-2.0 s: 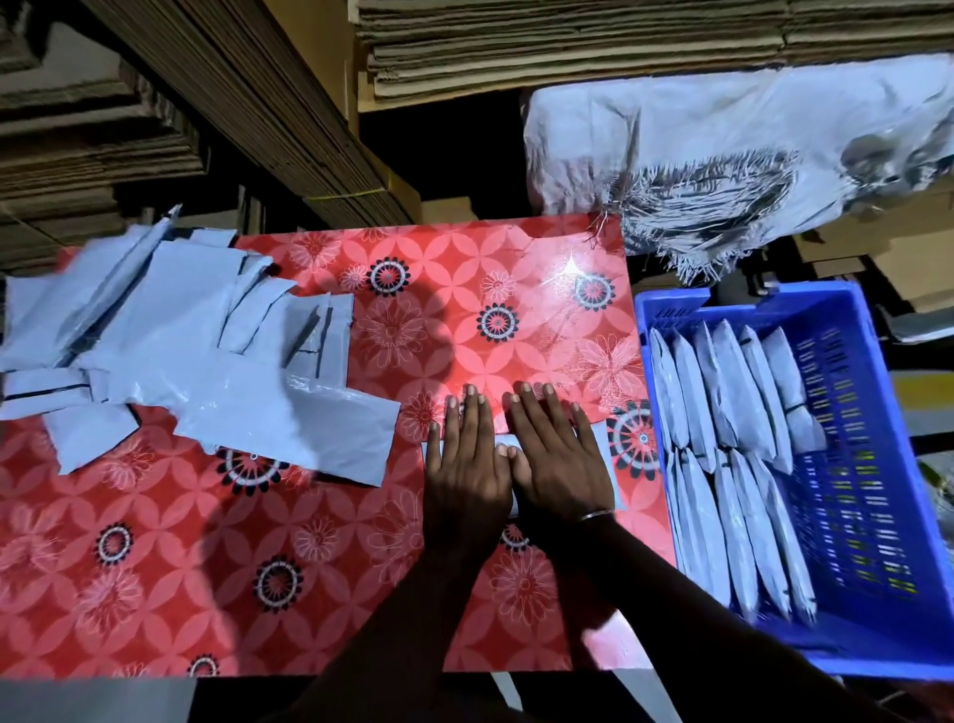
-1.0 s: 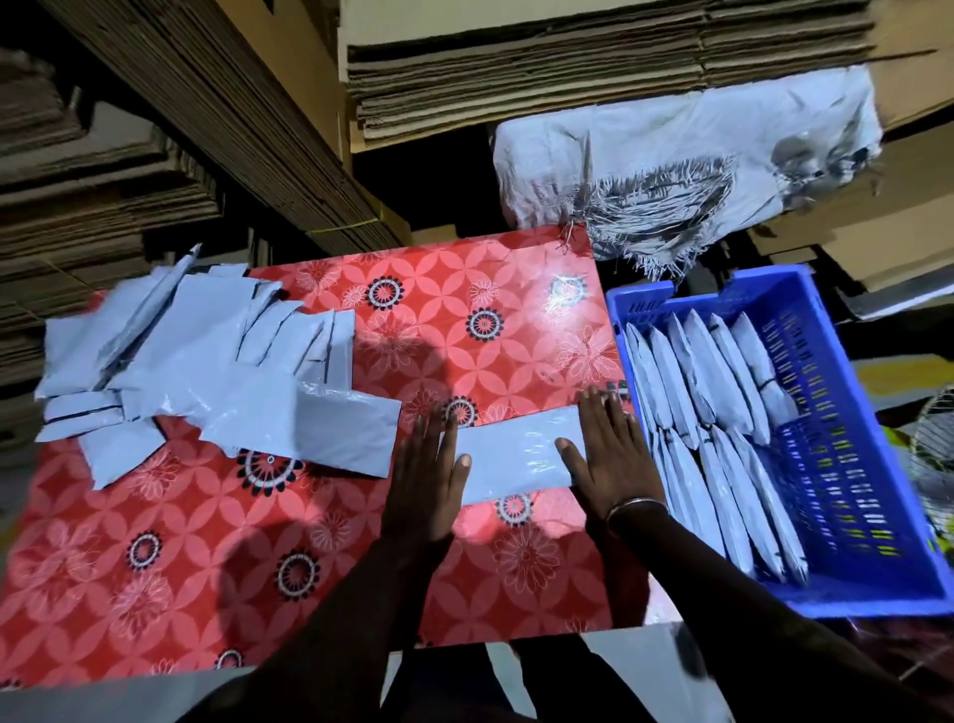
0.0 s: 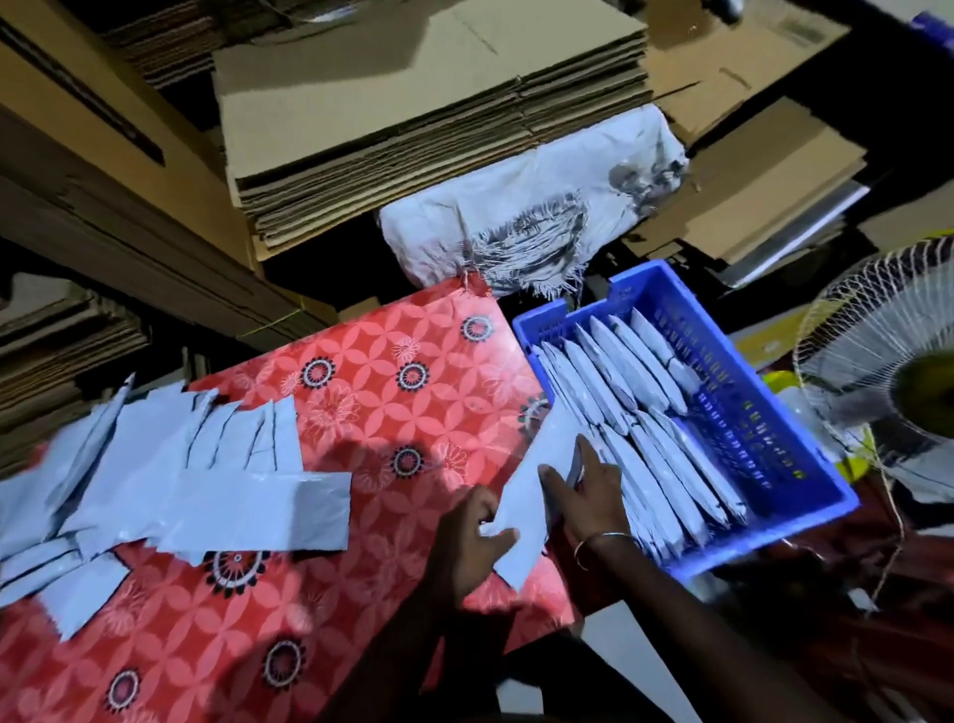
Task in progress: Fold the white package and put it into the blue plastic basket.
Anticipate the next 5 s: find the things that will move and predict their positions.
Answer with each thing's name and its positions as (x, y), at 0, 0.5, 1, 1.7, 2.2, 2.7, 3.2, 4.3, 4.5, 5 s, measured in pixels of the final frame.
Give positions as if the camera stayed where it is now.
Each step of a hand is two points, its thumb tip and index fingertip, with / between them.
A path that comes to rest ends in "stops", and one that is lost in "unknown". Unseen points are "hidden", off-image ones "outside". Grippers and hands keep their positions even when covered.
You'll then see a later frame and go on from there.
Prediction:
white plastic mailer package: (534, 492) (693, 459) (693, 458) (708, 454) stops
white plastic mailer package with black strip: (253, 511) (253, 511) (253, 511) (253, 511) (253, 511) (257, 514) (258, 518) (414, 510) stops
left hand: (514, 535)/(492, 522) (671, 493)/(669, 487) (698, 421)/(690, 415) (644, 441)/(635, 440) (326, 522)/(332, 505) (201, 561)/(200, 546) (207, 564)/(219, 552) (363, 568)/(379, 564) (376, 580)/(379, 573) (382, 509)/(377, 474)
right hand: (543, 473)/(581, 439) (675, 437)/(697, 419) (695, 441)/(681, 422) (681, 422)/(660, 405) (424, 505)/(407, 499) (316, 551)/(312, 536) (312, 535)/(322, 514) (493, 505)/(492, 465) (489, 505)/(488, 466) (412, 511)/(406, 478)

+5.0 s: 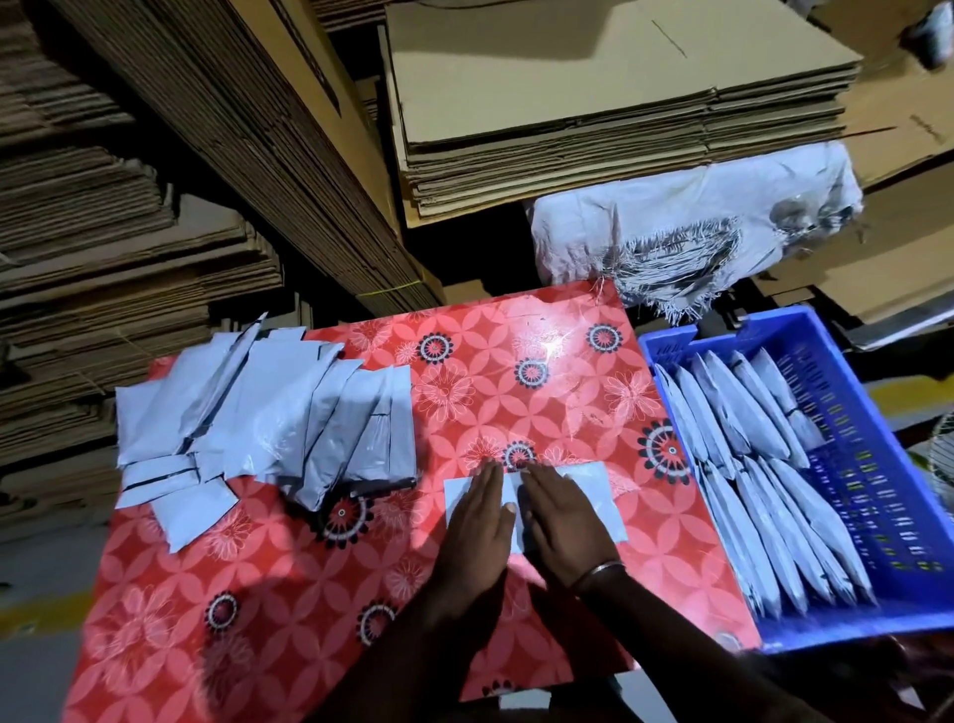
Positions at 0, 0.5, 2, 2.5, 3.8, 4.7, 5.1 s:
white plastic mailer package with black strip: (534, 507) (532, 508) (520, 512) (517, 449) (536, 472) (554, 485) (572, 484)
left hand: (507, 503)/(496, 465) (513, 517)/(502, 478) (481, 537)/(472, 478) (458, 469)/(470, 457) (510, 492)/(498, 451) (511, 509)/(476, 467) (535, 511)/(514, 472)
right hand: (533, 511)/(526, 476) (516, 532)/(513, 490) (582, 519)/(569, 475) (569, 451)/(572, 436) (528, 489)/(531, 447) (613, 484)/(617, 447) (599, 528)/(599, 502)

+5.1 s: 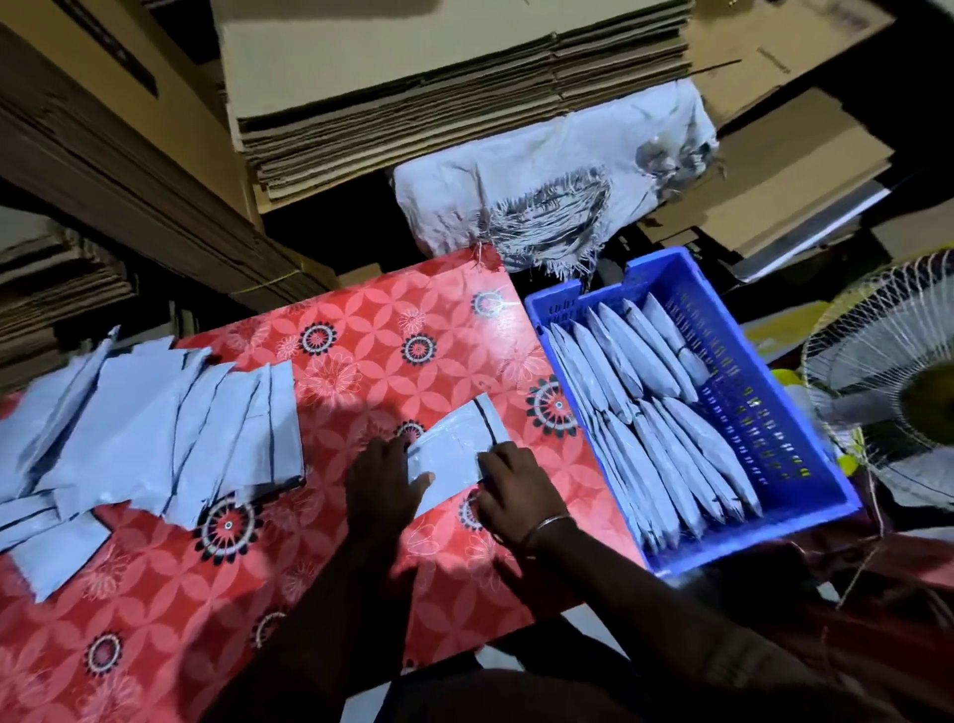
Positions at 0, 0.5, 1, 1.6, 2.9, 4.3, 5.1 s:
white plastic mailer package with black strip: (447, 455) (478, 501) (680, 433) (714, 405) (723, 432) stops
crinkled white plastic mailer package: (216, 443) (216, 443) (216, 443) (216, 443) (216, 443) (220, 447) (373, 422)
left hand: (430, 488)/(407, 453) (496, 447)/(490, 445) (638, 404)/(633, 391) (703, 389)/(695, 360) (466, 428)/(466, 424) (172, 529)/(182, 520) (313, 490)/(324, 483)
right hand: (485, 493)/(487, 468) (506, 477)/(505, 455) (630, 469)/(653, 414) (738, 450)/(727, 421) (518, 393)/(516, 395) (222, 409)/(222, 396) (431, 417)/(426, 392)

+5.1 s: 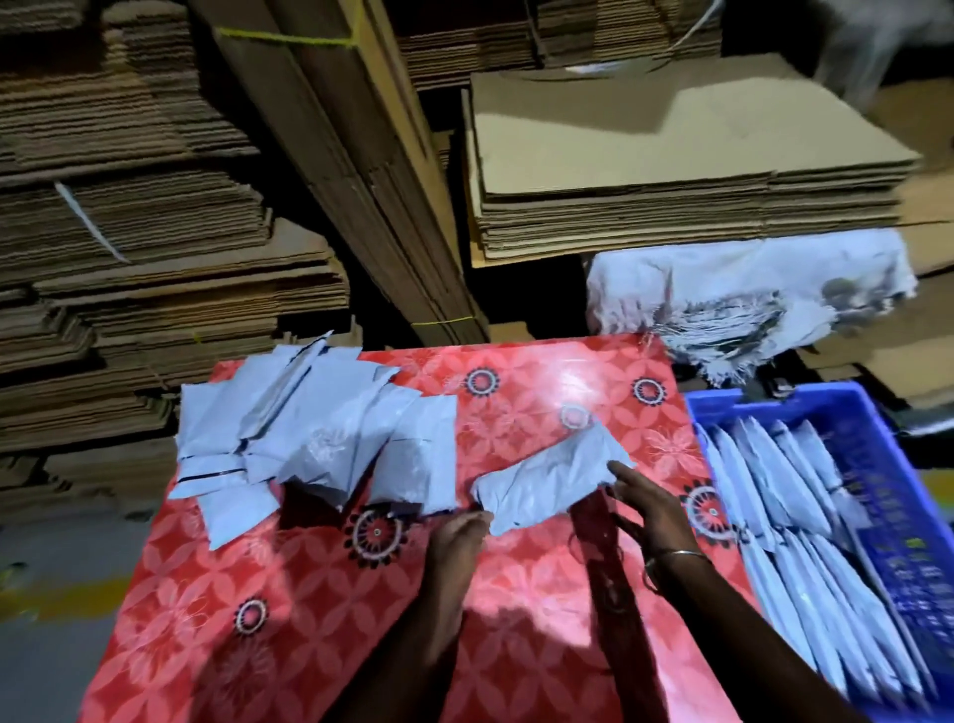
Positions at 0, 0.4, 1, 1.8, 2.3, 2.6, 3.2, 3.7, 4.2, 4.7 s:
crinkled white plastic mailer package: (549, 479) (587, 499) (581, 502) (582, 503) (580, 503) (583, 507) (598, 469) stops
left hand: (489, 527)/(495, 523) (522, 540)/(525, 534) (561, 485)/(548, 452) (559, 490)/(546, 453) (525, 500)/(504, 466) (541, 504)/(532, 473) (553, 502)/(562, 499) (568, 451)/(556, 421) (567, 450)/(553, 420) (539, 466)/(520, 436)
right hand: (610, 491)/(607, 465) (648, 549)/(642, 524) (577, 486)/(574, 453) (579, 489)/(578, 453) (633, 492)/(640, 454) (628, 495)/(624, 458) (647, 496)/(642, 485) (586, 448)/(584, 419) (586, 448)/(586, 417) (633, 454)/(647, 420)

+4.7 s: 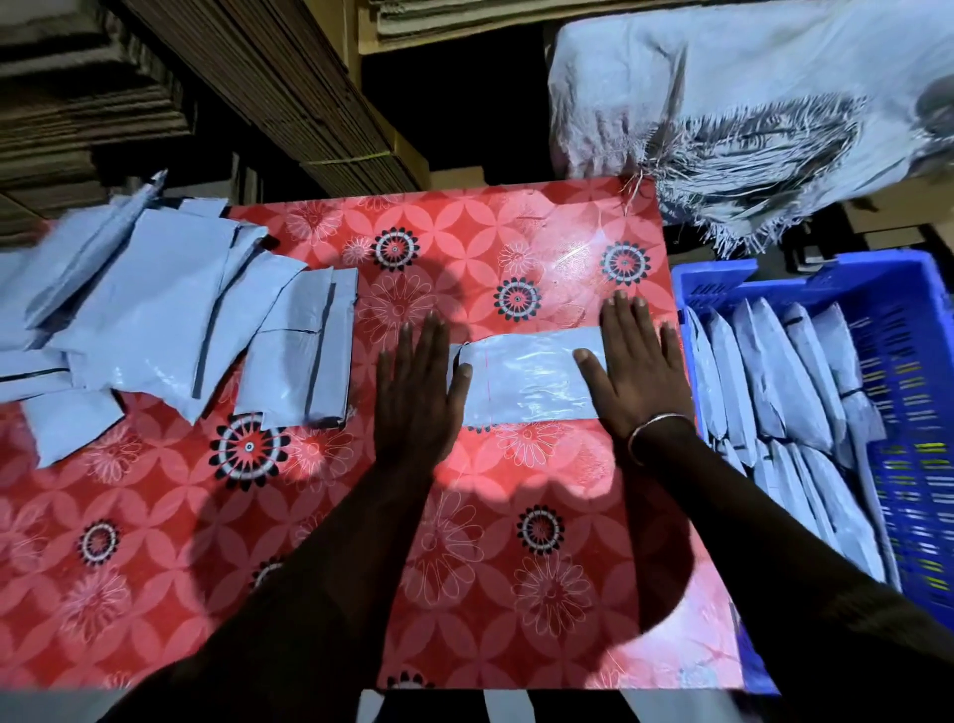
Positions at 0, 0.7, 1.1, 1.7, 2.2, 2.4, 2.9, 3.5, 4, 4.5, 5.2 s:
crinkled white plastic mailer package: (529, 376) (547, 385) (621, 412) (708, 355) (695, 358) (704, 344) (704, 365) stops
short white plastic mailer package: (286, 346) (286, 346) (286, 346) (286, 346) (286, 346) (286, 346) (286, 346) (282, 353) (349, 392) (500, 425) (503, 418)
left hand: (458, 368)/(437, 326) (508, 406)/(497, 352) (607, 452)/(604, 426) (758, 398)/(746, 389) (713, 381)/(717, 386) (701, 380)/(711, 374) (346, 428)/(358, 419) (253, 453)/(266, 431) (245, 440)/(261, 422) (402, 462)/(421, 437) (470, 415)/(460, 363)
right hand: (588, 352)/(615, 306) (577, 439)/(575, 411) (649, 427)/(648, 400) (742, 387)/(726, 364) (715, 363)/(703, 360) (741, 328)/(733, 313) (412, 358)/(383, 352) (261, 391)/(282, 351) (388, 395)/(381, 411) (552, 381)/(558, 379) (491, 412)/(493, 364)

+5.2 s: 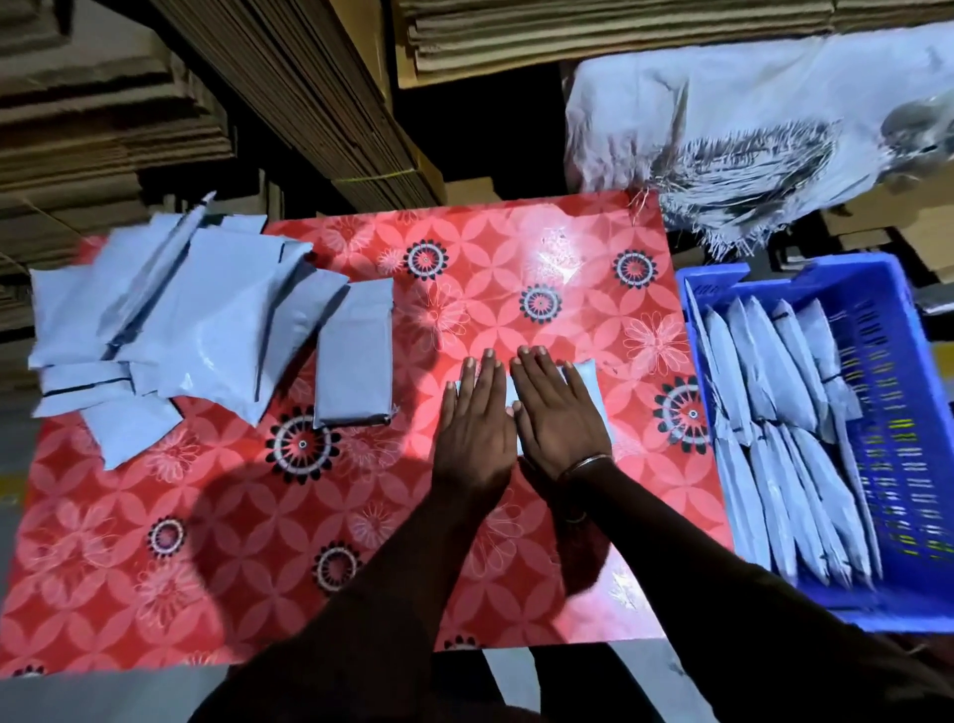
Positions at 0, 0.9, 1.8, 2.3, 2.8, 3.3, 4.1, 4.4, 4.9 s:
short white plastic mailer package: (529, 410) (521, 412) (544, 374) (549, 407) (541, 407) (539, 411) (566, 423) (623, 449) (760, 371)
left hand: (505, 408)/(495, 362) (502, 411)/(479, 365) (481, 414)/(501, 385) (530, 415)/(522, 387) (530, 410)/(519, 363) (526, 416)/(501, 367) (538, 453)/(525, 395) (626, 457)/(601, 454) (759, 416)/(765, 392)
right hand: (523, 405)/(523, 362) (538, 401)/(553, 353) (614, 384)/(611, 369) (588, 412)/(583, 388) (550, 409)/(547, 362) (567, 418)/(583, 362) (606, 468)/(612, 424) (665, 455)/(663, 422) (785, 381)/(772, 365)

